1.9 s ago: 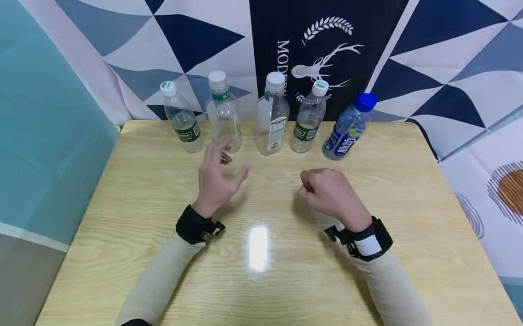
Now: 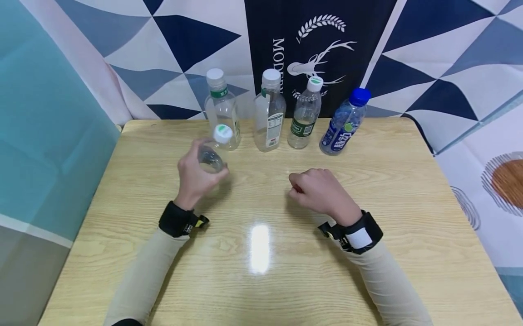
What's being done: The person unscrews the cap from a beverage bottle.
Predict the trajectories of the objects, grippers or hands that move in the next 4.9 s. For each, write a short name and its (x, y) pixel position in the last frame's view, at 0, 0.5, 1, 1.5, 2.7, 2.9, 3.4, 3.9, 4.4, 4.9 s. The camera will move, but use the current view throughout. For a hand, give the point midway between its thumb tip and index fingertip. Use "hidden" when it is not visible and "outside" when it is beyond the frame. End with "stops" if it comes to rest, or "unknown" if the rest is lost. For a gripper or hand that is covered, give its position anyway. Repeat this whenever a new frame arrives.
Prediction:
small clear water bottle with green label: (212, 161) (252, 175) (256, 182) (249, 181) stops
white cap with green logo: (222, 133) (280, 160) (300, 172) (294, 175) (295, 175) (297, 175) (294, 174) stops
left hand: (227, 152) (263, 171) (273, 176) (266, 171) (268, 173) (268, 172) (267, 173) (269, 175) (266, 172) (270, 176)
right hand: (305, 191) (301, 184) (309, 174) (310, 175) (311, 173) (313, 173) (311, 173) stops

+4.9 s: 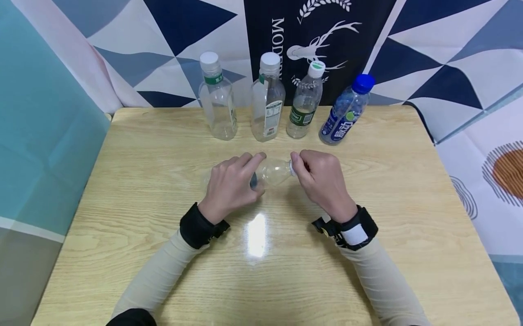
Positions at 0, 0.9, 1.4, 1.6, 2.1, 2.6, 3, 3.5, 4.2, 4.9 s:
white cap with green logo: (294, 167) (294, 167) (296, 168) (295, 168) (294, 168) (293, 163) (292, 160) stops
right hand: (310, 166) (311, 167) (313, 165) (312, 166) (311, 167) (304, 161) (300, 155) stops

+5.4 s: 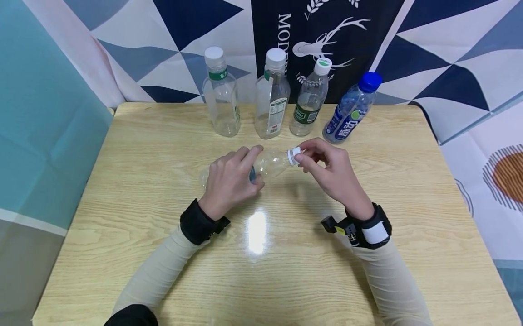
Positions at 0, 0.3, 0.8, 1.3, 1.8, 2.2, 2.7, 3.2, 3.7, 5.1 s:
small clear water bottle with green label: (248, 170) (250, 169) (251, 169) (254, 168) (255, 169) (253, 167) (245, 161) (224, 147) (167, 111) (168, 104)
white cap with green logo: (297, 155) (299, 155) (323, 153) (362, 168) (365, 177) stops
left hand: (266, 162) (266, 163) (268, 164) (270, 164) (272, 165) (268, 163) (261, 156) (239, 140) (179, 97) (180, 99)
right hand: (306, 154) (307, 156) (333, 155) (374, 172) (374, 184) (365, 178) (305, 155) (294, 148) (291, 159) (292, 158)

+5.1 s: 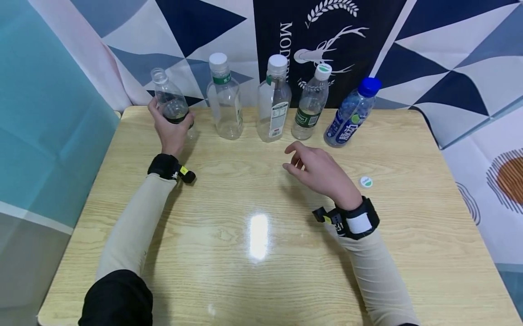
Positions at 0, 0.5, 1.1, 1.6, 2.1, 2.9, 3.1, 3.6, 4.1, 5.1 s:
clear square bottle with green neck band: (225, 101) (225, 101) (225, 101) (225, 101) (224, 99) (221, 103) (221, 110) (246, 150) (263, 170) (255, 170)
plain white cap: (218, 61) (218, 61) (218, 61) (218, 61) (217, 58) (219, 61) (223, 68) (277, 125) (311, 155) (315, 164)
left hand: (185, 103) (179, 107) (218, 130) (232, 96) (233, 92) (231, 96) (232, 103) (257, 147) (277, 166) (275, 166)
right hand: (293, 160) (293, 159) (292, 161) (291, 163) (293, 162) (294, 161) (295, 160) (304, 148) (318, 148) (328, 159)

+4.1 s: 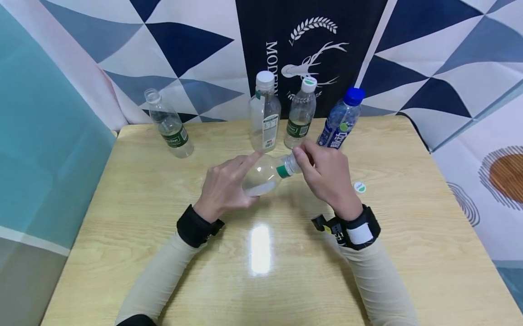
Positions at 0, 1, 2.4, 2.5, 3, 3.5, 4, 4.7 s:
plain white cap: (298, 161) (302, 169) (304, 170) (304, 170) (301, 170) (304, 170) (301, 168) (301, 165)
right hand: (306, 154) (316, 164) stops

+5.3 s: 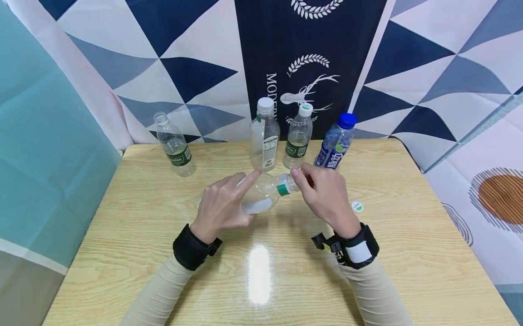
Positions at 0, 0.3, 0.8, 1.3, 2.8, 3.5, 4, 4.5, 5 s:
plain white cap: (297, 179) (298, 180) (296, 178) (296, 176) (296, 174) (298, 173) (307, 171) (369, 177) (378, 199)
right hand: (309, 179) (310, 178) (310, 178) (306, 174) (307, 170) (306, 173) (315, 172) (375, 178) (386, 200)

